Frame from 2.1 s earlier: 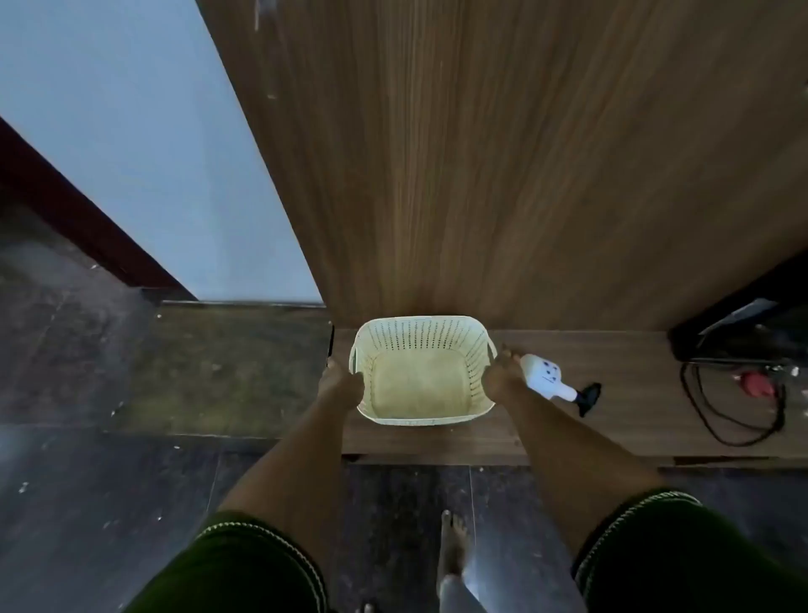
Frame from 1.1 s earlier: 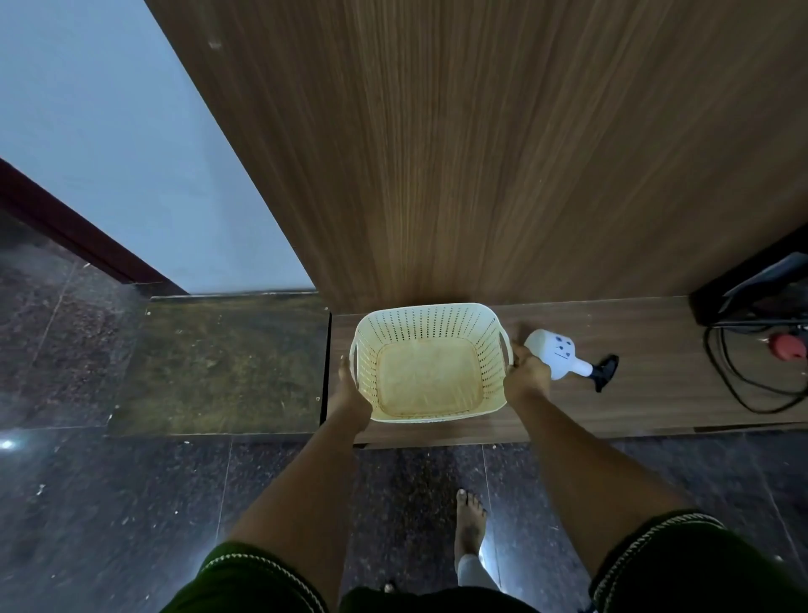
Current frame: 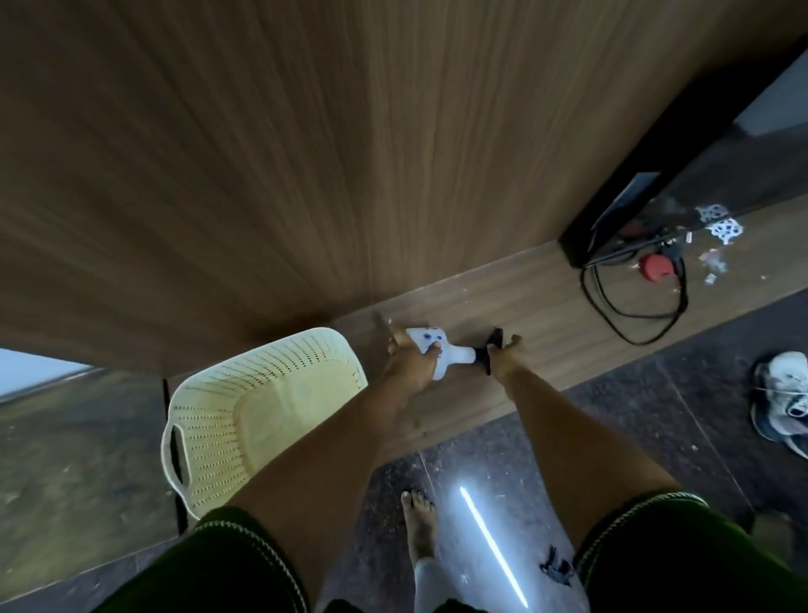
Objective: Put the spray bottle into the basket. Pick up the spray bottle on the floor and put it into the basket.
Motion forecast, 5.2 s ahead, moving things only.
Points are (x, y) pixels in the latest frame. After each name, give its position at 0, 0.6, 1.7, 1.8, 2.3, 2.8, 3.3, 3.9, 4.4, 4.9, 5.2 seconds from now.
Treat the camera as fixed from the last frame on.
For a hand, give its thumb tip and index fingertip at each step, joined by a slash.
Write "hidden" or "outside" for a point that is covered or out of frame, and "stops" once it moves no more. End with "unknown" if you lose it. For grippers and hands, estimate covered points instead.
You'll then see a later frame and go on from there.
white spray bottle with black trigger: (444, 353) (447, 320) (228, 406) (228, 407) (224, 409) (232, 412) (240, 411) (236, 416) (225, 413) stops
left hand: (438, 340)/(392, 326) (438, 323)/(395, 312) (206, 444)/(212, 412) (205, 442)/(209, 410) (212, 428)/(207, 402) (187, 408)/(202, 396) (185, 415)/(204, 395) (181, 429)/(158, 381) (79, 503)/(37, 458) outside outside
right hand: (492, 348)/(512, 341) (501, 303)/(501, 309) (200, 414)/(222, 398) (202, 414)/(225, 401) (189, 402)/(218, 399) (223, 394)/(215, 394) (236, 391)/(229, 387) (232, 402)/(217, 371) (139, 473)/(144, 420) outside outside

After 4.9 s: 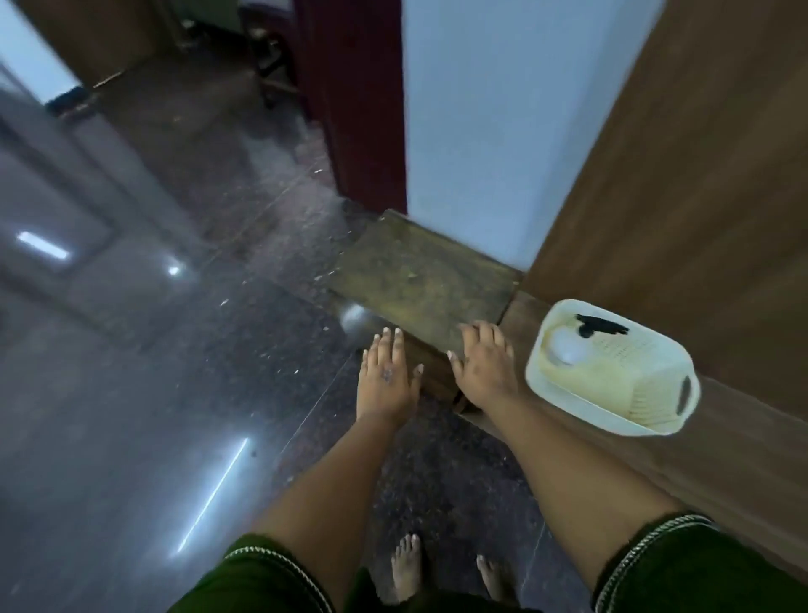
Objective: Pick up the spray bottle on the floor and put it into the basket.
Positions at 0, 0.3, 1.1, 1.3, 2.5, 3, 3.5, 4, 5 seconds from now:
white spray bottle with black trigger: hidden (287, 554) (287, 554) (292, 556) (330, 421) (460, 370) (630, 366) (689, 366) (631, 368)
left hand: (419, 365)/(395, 333) (309, 480)/(272, 464) (278, 591)/(257, 608) (282, 577)/(267, 599) (350, 452)/(305, 441) (440, 380)/(451, 387) (618, 340)/(611, 367) (662, 355)/(655, 350) (635, 340)/(645, 340)
right hand: (451, 352)/(460, 328) (363, 431)/(362, 403) (296, 559)/(294, 531) (291, 546)/(296, 524) (346, 364)/(342, 357) (524, 312)/(525, 319) (743, 325)/(746, 332) (723, 334)/(733, 337) (667, 357)/(659, 354)

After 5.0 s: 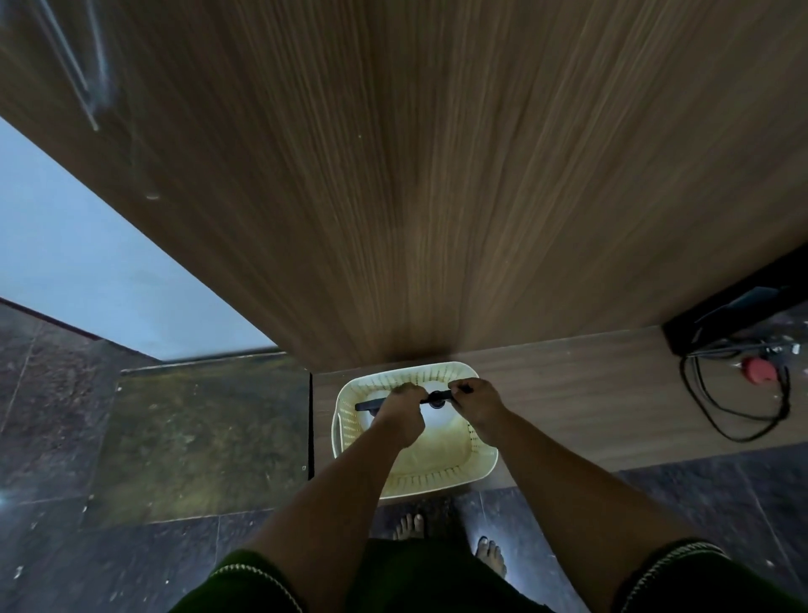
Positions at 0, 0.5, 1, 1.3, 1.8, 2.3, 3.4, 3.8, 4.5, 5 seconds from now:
left hand: (413, 408)/(425, 393) (418, 417)/(424, 393) (416, 405)/(415, 372) (387, 399)/(370, 363) (324, 529)/(271, 510) outside outside outside outside outside
right hand: (452, 395)/(447, 391) (453, 395)/(458, 373) (461, 395)/(475, 370) (441, 390)/(453, 356) (376, 464)/(353, 425) outside outside outside outside outside

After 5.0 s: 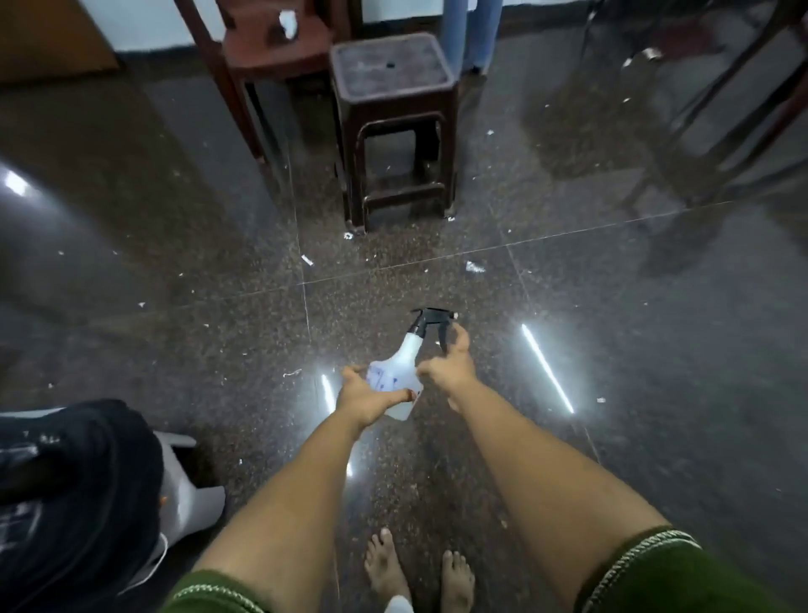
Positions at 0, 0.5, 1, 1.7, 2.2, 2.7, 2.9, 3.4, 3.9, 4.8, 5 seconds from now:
white spray bottle with black trigger: (401, 370) (581, 418) outside hidden outside outside outside outside outside outside outside
left hand: (413, 395)/(367, 372) (594, 469)/(546, 403) outside unknown
right hand: (415, 372)/(450, 327) (685, 410)/(696, 402) outside unknown

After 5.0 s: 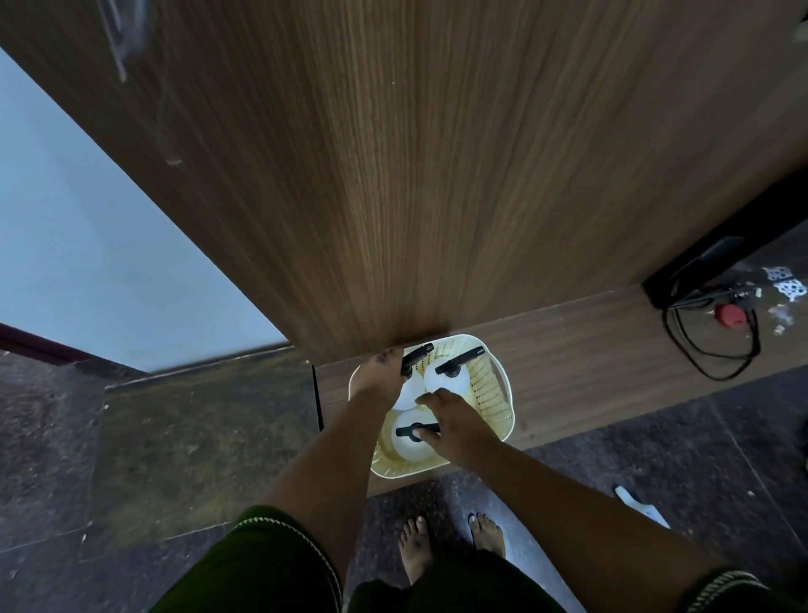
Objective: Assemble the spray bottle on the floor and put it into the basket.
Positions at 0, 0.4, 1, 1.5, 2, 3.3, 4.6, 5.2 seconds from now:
white spray bottle body: (643, 508) (643, 508) (643, 508) (643, 508) (643, 508) (641, 495) (682, 506) (677, 515)
black spray head with tube: hidden hidden hidden outside (633, 592) outside (731, 558) (729, 555)
left hand: (404, 374)/(398, 360) (446, 378)/(432, 351) (684, 506)/(666, 469) (724, 578)/(690, 547) (664, 533)/(637, 527) (659, 513)/(662, 497) (693, 536)/(709, 531) (711, 549)/(726, 538)
right hand: (415, 430)/(418, 399) (495, 408)/(504, 384) (740, 581)/(753, 569) outside (633, 608)/(641, 587) (724, 612)/(721, 608) (730, 542)/(719, 547) (748, 543)/(712, 550)

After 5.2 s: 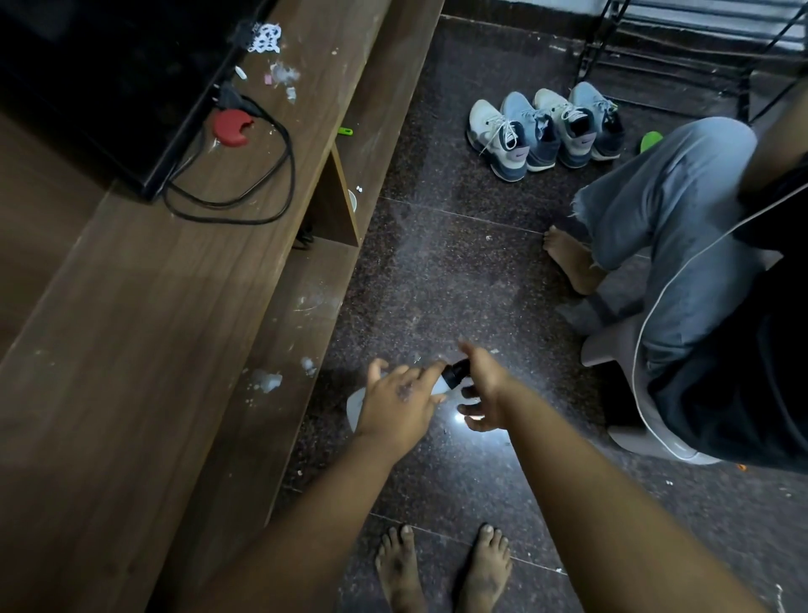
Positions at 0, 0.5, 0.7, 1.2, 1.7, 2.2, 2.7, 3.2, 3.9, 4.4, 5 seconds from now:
white spray bottle body: (385, 401) (425, 420) (432, 415) (411, 409) (416, 419) (415, 408) (400, 400) (294, 437) hidden outside outside
black spray head with tube: (457, 373) (453, 331) (450, 321) (424, 320) (438, 345) (414, 311) (399, 294) (259, 303) outside outside outside
left hand: (438, 392)/(438, 362) (452, 367)/(451, 362) (430, 356)/(416, 334) (421, 348)/(413, 340) (438, 376)/(411, 343) (417, 349)/(390, 331) (406, 343)/(368, 314) (277, 370)/(266, 357) unknown
right hand: (454, 344)/(445, 386) (449, 344)/(441, 338) (428, 332)/(482, 313) (485, 333)/(489, 325) (405, 363)/(431, 354) (400, 329)/(406, 349) (389, 308)/(393, 331) (217, 368)/(243, 358) unknown

